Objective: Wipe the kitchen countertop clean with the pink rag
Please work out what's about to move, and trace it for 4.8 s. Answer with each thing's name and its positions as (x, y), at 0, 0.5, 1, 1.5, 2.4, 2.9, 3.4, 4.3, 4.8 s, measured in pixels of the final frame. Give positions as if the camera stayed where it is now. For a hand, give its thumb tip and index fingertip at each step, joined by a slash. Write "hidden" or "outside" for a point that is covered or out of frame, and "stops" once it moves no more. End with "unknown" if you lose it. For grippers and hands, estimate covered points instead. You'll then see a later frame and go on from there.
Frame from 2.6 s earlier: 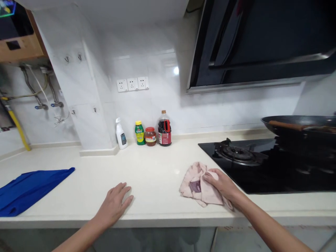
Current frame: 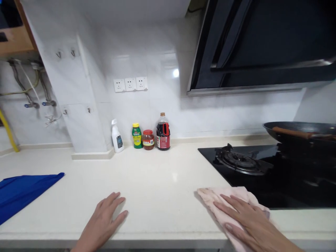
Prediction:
pink rag: (234, 211) (193, 168) (134, 167) (109, 217) (169, 171) (177, 187) (138, 219) (180, 228) (128, 226)
left hand: (123, 213)/(124, 202) (121, 210)/(119, 200) (115, 207)/(115, 200) (106, 213)/(112, 203) (87, 206)/(88, 204) (93, 205)/(91, 200) (91, 205)/(90, 199) (94, 204)/(91, 198) (92, 202)/(91, 196)
right hand: (227, 228)/(217, 205) (182, 169)/(182, 162) (122, 171)/(125, 163) (97, 241)/(86, 226) (161, 171)/(160, 165) (163, 186)/(166, 176) (124, 230)/(125, 211) outside/(164, 223) (129, 250)/(118, 244)

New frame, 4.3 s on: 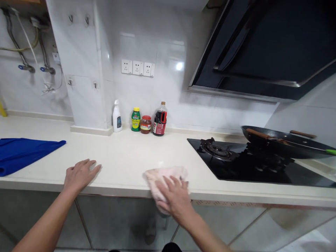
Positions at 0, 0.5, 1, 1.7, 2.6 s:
pink rag: (166, 186) (128, 182) (225, 188) (156, 186) (95, 197)
left hand: (99, 165)/(95, 162) (97, 164)/(94, 161) (97, 164)/(95, 161) (97, 165)/(96, 164) (84, 175)/(86, 164)
right hand: (157, 203)/(156, 183) (128, 196)/(121, 190) (223, 199)/(220, 186) (150, 201)/(144, 185) (94, 198)/(90, 178)

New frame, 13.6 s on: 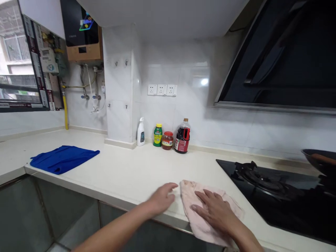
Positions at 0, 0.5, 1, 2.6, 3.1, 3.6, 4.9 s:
pink rag: (210, 211) (164, 197) (239, 224) (285, 216) (235, 174) (228, 168) hidden
left hand: (171, 196)/(177, 185) (144, 181)/(149, 180) (148, 181)/(149, 180) unknown
right hand: (192, 205)/(194, 194) (143, 209)/(146, 190) (226, 227)/(227, 215) (251, 197)/(252, 196) (215, 167)/(218, 166) (210, 162)/(213, 163) unknown

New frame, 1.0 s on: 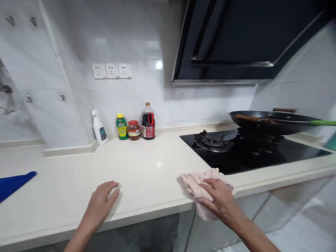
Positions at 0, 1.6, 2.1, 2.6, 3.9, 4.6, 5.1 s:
pink rag: (206, 191) (230, 168) (196, 147) (190, 143) hidden (211, 187) (173, 193)
right hand: (198, 199)/(197, 187) (209, 162)/(209, 161) (181, 146)/(183, 144) (177, 143)/(179, 142) unknown

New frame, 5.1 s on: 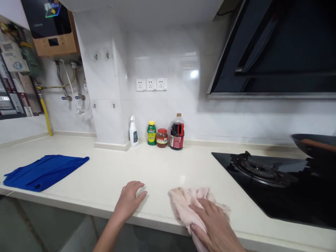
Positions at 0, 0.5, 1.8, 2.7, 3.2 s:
pink rag: (197, 212) (217, 179) (213, 196) (292, 236) (165, 209)
left hand: (144, 193)/(145, 187) (145, 195)/(146, 188) (144, 188)/(144, 185) (146, 189)/(145, 186) (153, 207)/(153, 190)
right hand: (195, 225)/(191, 208) (203, 177)/(204, 174) (199, 196)/(200, 184) outside/(280, 233) (153, 238)/(149, 208)

